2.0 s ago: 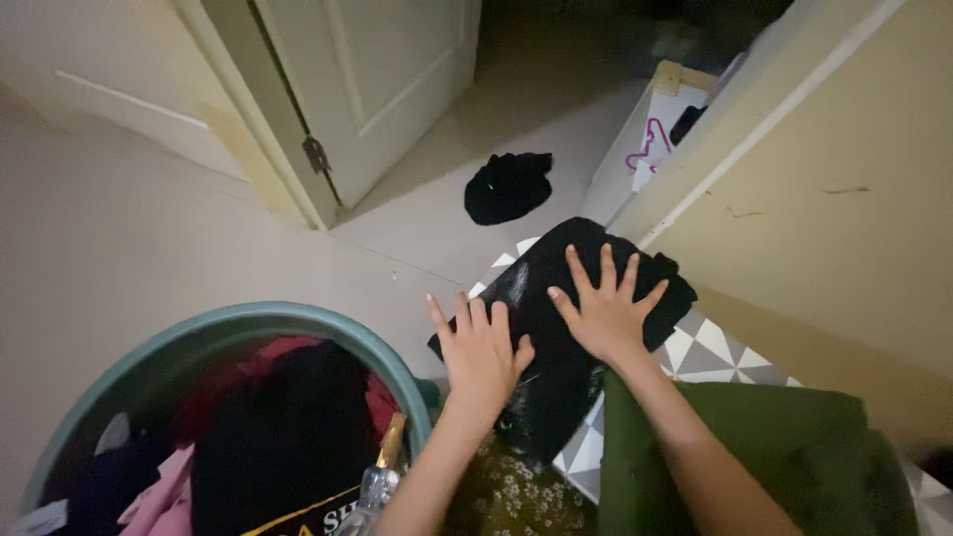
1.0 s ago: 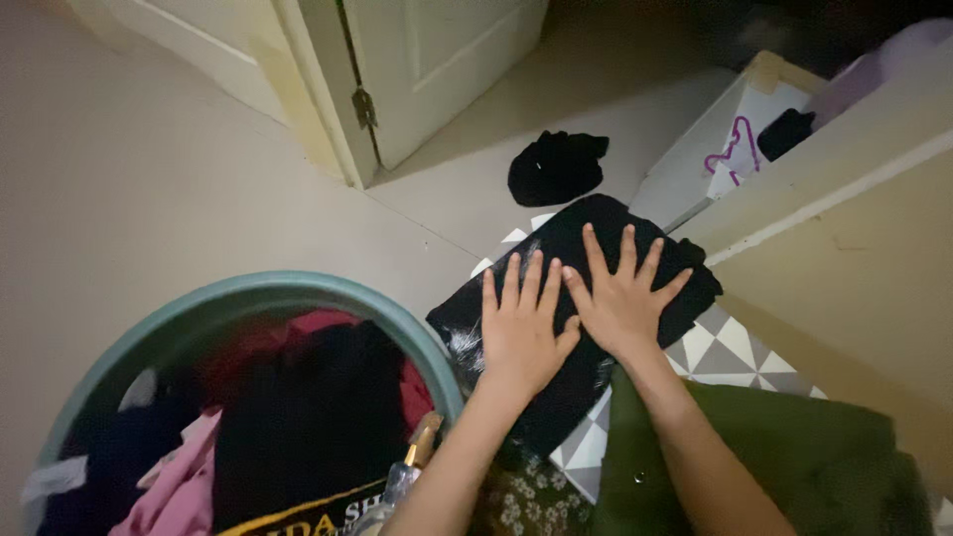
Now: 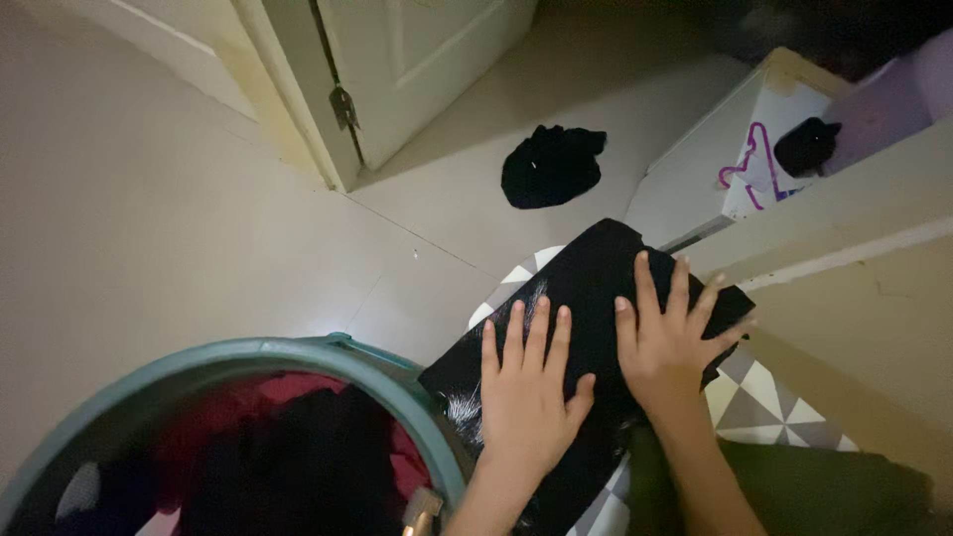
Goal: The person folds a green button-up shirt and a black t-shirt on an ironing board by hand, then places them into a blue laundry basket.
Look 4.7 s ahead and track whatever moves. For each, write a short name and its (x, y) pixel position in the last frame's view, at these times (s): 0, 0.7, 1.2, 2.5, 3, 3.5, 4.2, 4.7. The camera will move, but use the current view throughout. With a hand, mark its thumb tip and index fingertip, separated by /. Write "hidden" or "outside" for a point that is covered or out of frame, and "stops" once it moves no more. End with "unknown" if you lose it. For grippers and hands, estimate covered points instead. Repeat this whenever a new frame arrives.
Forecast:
green button-up shirt: (782, 494) (782, 494) (782, 494) (782, 494) (782, 494) (766, 525) (772, 533) (610, 387)
left hand: (589, 380)/(561, 308) (604, 387)/(571, 310) (609, 393)/(573, 317) (691, 483)/(696, 429) outside/(736, 469) outside/(625, 433) outside/(704, 505) (537, 476)/(524, 415)
right hand: (620, 300)/(643, 253) (620, 300)/(652, 252) (612, 327)/(631, 277) (726, 499)/(719, 435) (788, 446)/(842, 423) outside outside/(825, 518) (706, 387)/(671, 354)

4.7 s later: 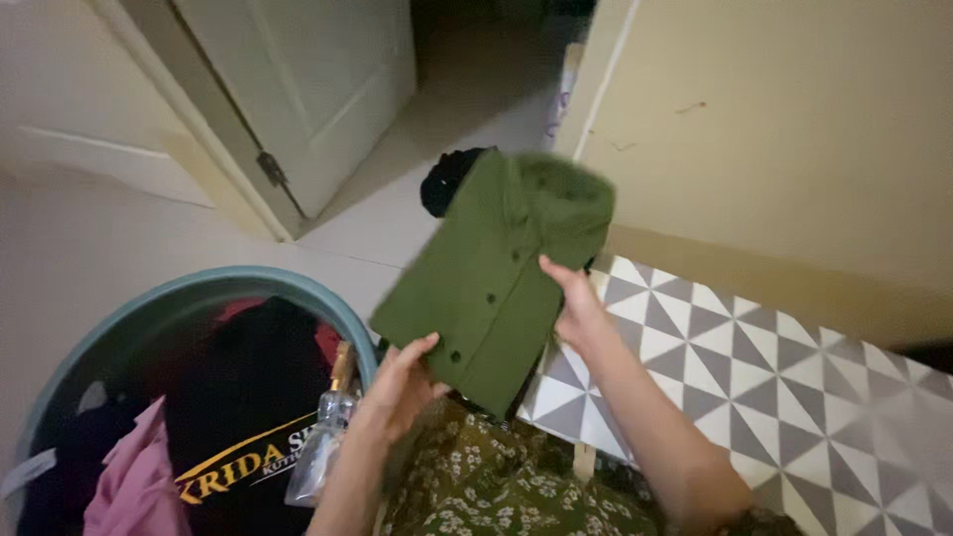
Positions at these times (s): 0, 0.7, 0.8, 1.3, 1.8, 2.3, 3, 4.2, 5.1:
green button-up shirt: (491, 280) (480, 293) (482, 294) (483, 299) (467, 283) stops
black t-shirt with KRIDA lettering: (250, 424) (250, 424) (250, 424) (250, 424) (250, 424) (250, 424) (226, 412) (616, 348) (730, 396)
clear spray bottle with gold top: (325, 432) (325, 432) (325, 432) (325, 432) (325, 432) (325, 432) (249, 431) (297, 469) hidden
left hand: (434, 335)/(437, 318) (397, 331)/(379, 322) (390, 322)/(367, 310) (388, 336)/(377, 297) (490, 368)/(462, 300) (415, 410)/(405, 357) (232, 475)/(182, 475) (516, 442)/(525, 404) (677, 481)/(662, 468)
right hand: (545, 252)/(530, 247) (528, 271)/(532, 261) (525, 271)/(530, 259) (532, 279)/(590, 255) (458, 309)/(452, 276) (432, 332)/(434, 290) (287, 490)/(252, 472) (636, 339)/(635, 310) (748, 318)/(736, 295)

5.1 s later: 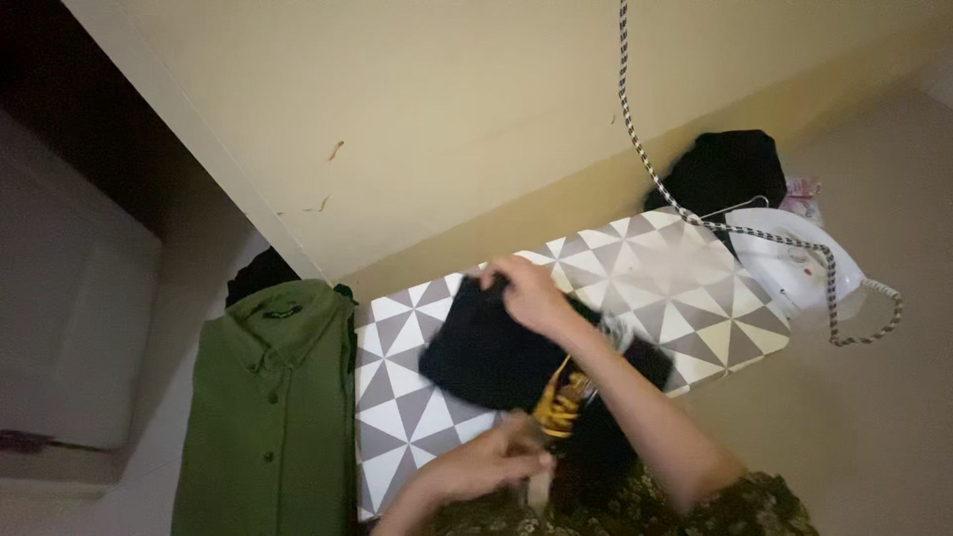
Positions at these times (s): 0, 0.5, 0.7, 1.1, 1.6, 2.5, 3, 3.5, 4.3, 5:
black t-shirt with KRIDA lettering: (529, 365) (548, 361) (537, 359) (534, 358) (507, 367) (472, 330) (470, 333) (439, 328) (469, 350) (533, 353)
left hand: (541, 460)/(536, 452) (473, 422)/(450, 425) (470, 406)/(446, 411) (484, 372)/(466, 345) (423, 314)/(427, 309) (361, 370)/(383, 345) (384, 412)/(370, 385) (368, 413)/(392, 379) (476, 408)/(481, 417) (511, 426)/(483, 444)
right hand: (513, 289)/(493, 279) (539, 418)/(537, 373) (518, 462)/(510, 384) (523, 358)/(505, 359) (579, 410)/(610, 344) (490, 258)/(495, 221) (515, 346)/(532, 278) (504, 330)/(452, 303) (552, 348)/(553, 341) (612, 319)/(604, 297)

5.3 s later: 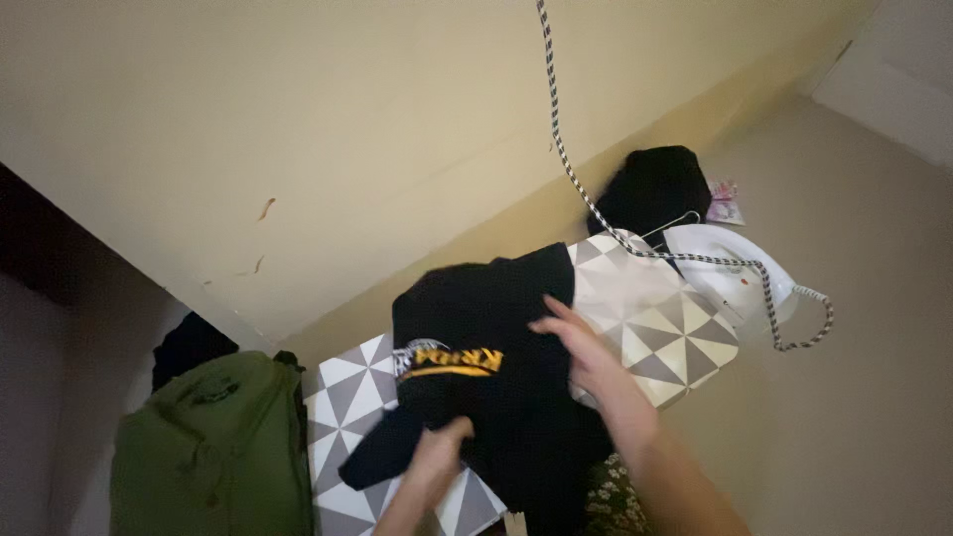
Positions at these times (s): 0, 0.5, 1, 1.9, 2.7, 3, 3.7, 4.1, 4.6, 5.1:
black t-shirt with KRIDA lettering: (491, 372) (435, 400) (460, 392) (487, 341) (442, 333) (424, 400) (432, 407) (429, 398) stops
left hand: (470, 434)/(472, 441) (399, 451)/(378, 416) (465, 468)/(447, 454) (411, 359)/(410, 362) (360, 346)/(370, 347) (455, 504)/(448, 508) (477, 491)/(501, 506) (480, 389)/(462, 353) (479, 413)/(456, 370) (478, 410)/(450, 368)
right hand: (534, 330)/(543, 299) (475, 364)/(471, 336) (569, 378)/(581, 325) (603, 341)/(593, 294) (585, 333)/(573, 287) (600, 350)/(583, 309) (550, 401)/(552, 350) (471, 385)/(465, 335) (494, 367)/(496, 322) (504, 383)/(502, 333)

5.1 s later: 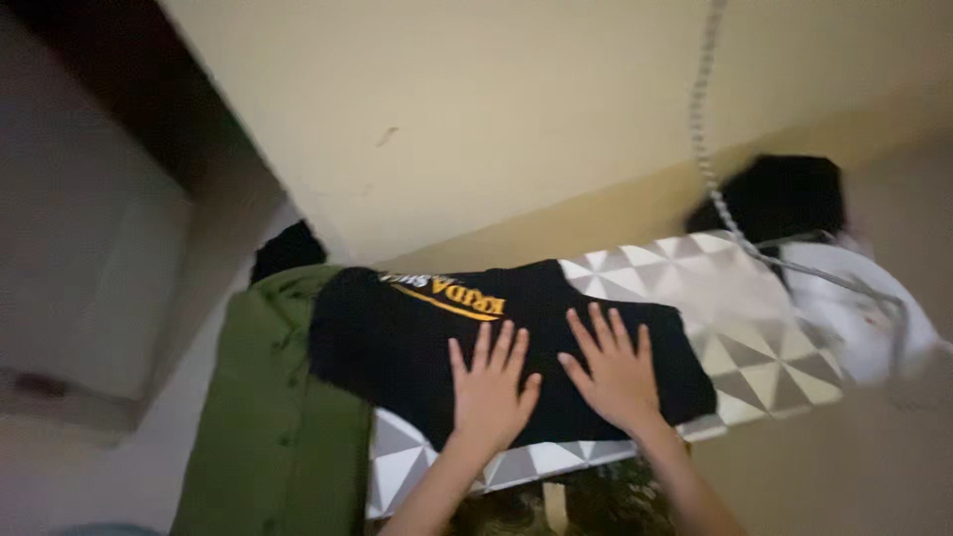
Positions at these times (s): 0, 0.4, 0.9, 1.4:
left hand: (534, 377)/(517, 330) (531, 380)/(515, 333) (511, 361)/(496, 316) (513, 360)/(496, 315)
right hand: (564, 361)/(575, 312) (553, 359)/(559, 310) (534, 341)/(539, 294) (532, 338)/(536, 291)

